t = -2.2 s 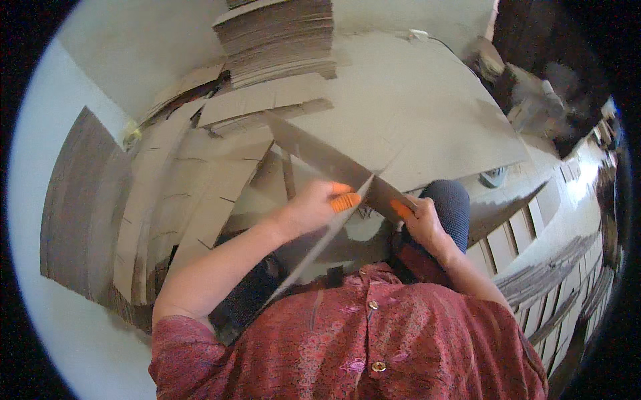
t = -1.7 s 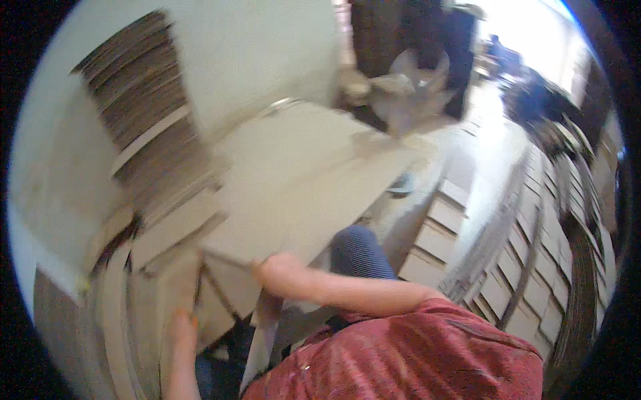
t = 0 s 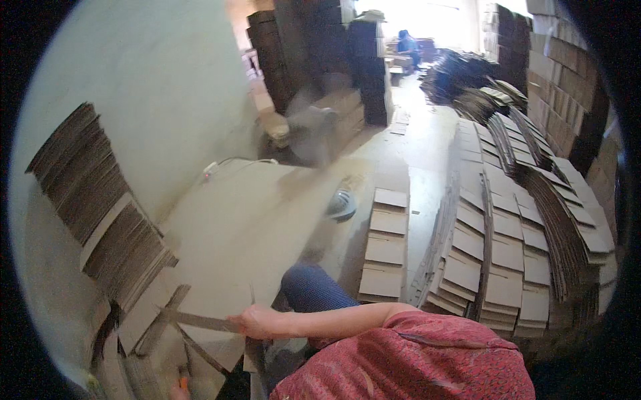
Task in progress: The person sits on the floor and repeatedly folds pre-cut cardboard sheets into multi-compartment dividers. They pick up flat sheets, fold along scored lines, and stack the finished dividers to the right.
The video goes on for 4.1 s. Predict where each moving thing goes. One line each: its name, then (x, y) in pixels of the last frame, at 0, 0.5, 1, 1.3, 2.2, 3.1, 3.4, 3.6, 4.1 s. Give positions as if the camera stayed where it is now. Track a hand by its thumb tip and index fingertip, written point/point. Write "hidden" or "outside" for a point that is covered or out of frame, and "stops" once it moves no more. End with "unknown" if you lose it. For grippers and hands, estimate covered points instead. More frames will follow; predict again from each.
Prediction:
short slotted cardboard strip: (208, 323) (173, 327) (208, 333) (212, 325) (197, 326) (208, 292) (212, 270) (211, 273) (216, 249)
long slotted cardboard strip: (254, 355) (223, 385) (243, 378) (248, 373) (244, 378) (239, 354) (239, 336) (237, 333) (235, 311)
long slotted cardboard strip: (170, 370) outside (208, 387) (204, 376) (202, 382) (206, 347) (210, 328) (208, 328) (211, 306)
long slotted cardboard strip: hidden hidden (167, 394) (167, 394) outside (188, 365) (196, 337) (190, 333) (194, 313)
left hand: (183, 378)/(181, 379) (186, 359)/(183, 357) (224, 346)/(222, 348) (188, 355)/(173, 352) (163, 360)/(162, 370) (182, 339)/(172, 336) (187, 367)/(182, 368) (184, 333)/(179, 334) (169, 306)/(158, 296)
right hand: (243, 329)/(233, 322) (238, 317)/(209, 312) (245, 314)/(222, 311) (247, 310)/(227, 307) (256, 313)/(230, 308) (246, 280)/(228, 275) (245, 260)/(230, 255) (243, 263)/(229, 260) (242, 235)/(232, 233)

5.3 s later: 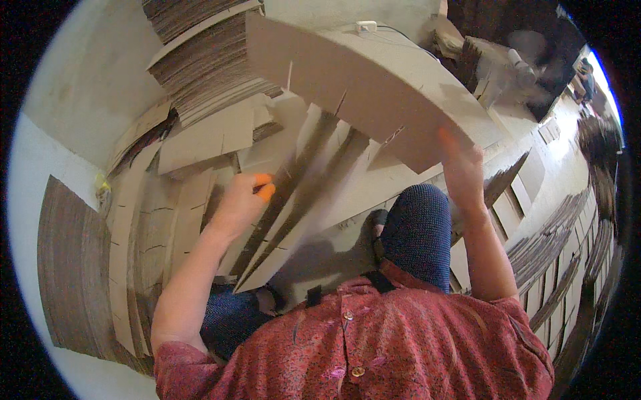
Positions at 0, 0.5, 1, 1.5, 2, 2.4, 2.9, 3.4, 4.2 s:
short slotted cardboard strip: hidden (393, 117) (393, 117) (393, 117) (393, 117) (391, 119) (382, 100) (375, 105) (375, 105)
long slotted cardboard strip: (335, 200) (335, 200) (335, 200) (335, 200) (335, 200) (359, 220) (364, 198) (350, 211) (350, 211)
long slotted cardboard strip: (311, 200) (311, 200) (309, 196) (308, 197) (306, 194) (313, 195) (321, 177) (316, 181) (304, 189)
long slotted cardboard strip: (278, 190) (278, 190) (278, 190) (278, 190) (275, 177) (275, 177) (278, 161) (255, 180) (255, 180)
short slotted cardboard strip: (356, 90) (351, 134) (352, 121) (360, 144) (362, 141) (360, 155) (360, 132) (359, 135) (353, 143)
short slotted cardboard strip: (207, 139) (207, 139) (207, 139) (207, 139) (207, 139) (207, 139) (212, 133) (316, 138) (328, 145)
left hand: (271, 190)/(270, 181) (263, 183)/(257, 169) (322, 174)/(314, 169) (327, 171)/(317, 169) (299, 146)/(288, 145) (288, 144)/(282, 147) (227, 139)/(227, 131) (322, 183)/(327, 156) (243, 110)/(245, 105)
right hand: (439, 136)/(433, 127) (420, 165)/(417, 158) (417, 170)/(414, 161) (417, 185)/(414, 177) (420, 183)/(417, 177) (418, 184)/(415, 176) (411, 161)/(414, 147) (406, 141)/(391, 136) (412, 205)/(409, 198)

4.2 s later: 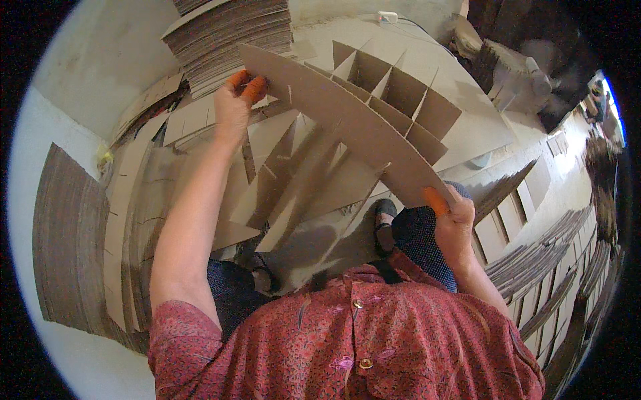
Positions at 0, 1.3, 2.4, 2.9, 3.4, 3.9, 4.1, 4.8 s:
short slotted cardboard strip: (403, 87) (403, 87) (412, 76) (420, 68) stops
long slotted cardboard strip: (376, 185) (376, 185) (387, 160) (394, 139) (383, 136) stops
long slotted cardboard strip: (319, 165) (308, 163) (330, 145) (341, 124) (340, 118) stops
long slotted cardboard strip: (278, 150) (278, 150) (284, 134) (296, 113) (301, 109) (306, 106) stops
short slotted cardboard strip: (386, 112) (386, 112) (393, 107) (403, 94) stops
short slotted cardboard strip: (351, 120) (339, 149) (357, 138) (373, 118) (372, 120) stops
short slotted cardboard strip: (200, 117) (200, 117) (200, 117) (212, 102) (244, 82) (309, 123) (317, 132) (322, 147)
left hand: (262, 80)/(263, 77) (306, 181)/(292, 164) (253, 130)/(244, 119) (246, 110)/(244, 101) (288, 126)/(293, 104) (256, 85)/(248, 71) (260, 97)/(254, 85) (263, 150)/(272, 124)
right hand: (427, 192)/(424, 185) (414, 191)/(418, 157) (420, 169)/(405, 143) (421, 151)/(412, 126) (392, 119)/(383, 114) (409, 177)/(404, 165) (402, 183)/(399, 173) (403, 199)/(380, 160)

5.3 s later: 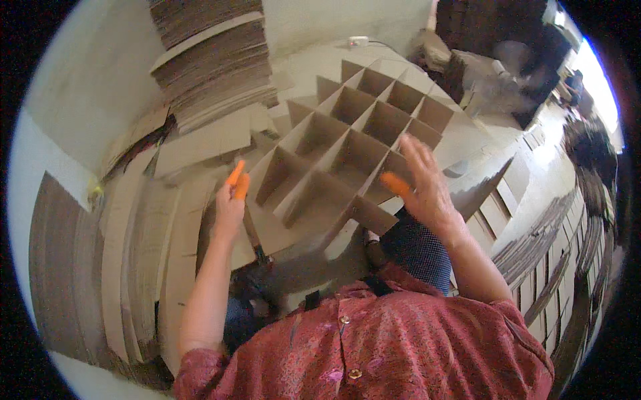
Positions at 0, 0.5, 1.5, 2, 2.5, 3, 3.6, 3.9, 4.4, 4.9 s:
short slotted cardboard strip: (401, 94) (379, 97) (512, 192) hidden hidden hidden hidden hidden hidden hidden
short slotted cardboard strip: (205, 143) (205, 143) (205, 143) (205, 143) (214, 140) (294, 195) (267, 186) (258, 177) (281, 210) (269, 206)
long slotted cardboard strip: hidden hidden hidden (187, 226) (187, 226) (187, 226) (195, 288) (258, 284) (292, 281) (291, 289)
long slotted cardboard strip: hidden hidden hidden hidden hidden hidden hidden (178, 268) (178, 268) (174, 284)
left hand: (248, 176)/(244, 168) (341, 221)/(340, 197) (315, 270)/(318, 259) (240, 172)/(229, 153) (234, 139)/(235, 135) (314, 247)/(317, 223) (204, 238)/(201, 239) (265, 245)/(259, 247) (245, 239)/(228, 222) (191, 243)/(185, 247)
right hand: (388, 182)/(403, 142) (370, 196)/(382, 165) (470, 230)/(482, 221) (465, 226)/(483, 215) (450, 203)/(464, 186) (366, 198)/(354, 201) (351, 225)/(349, 220) (359, 211)/(356, 206) (355, 229)/(357, 210) (316, 207)/(304, 191)

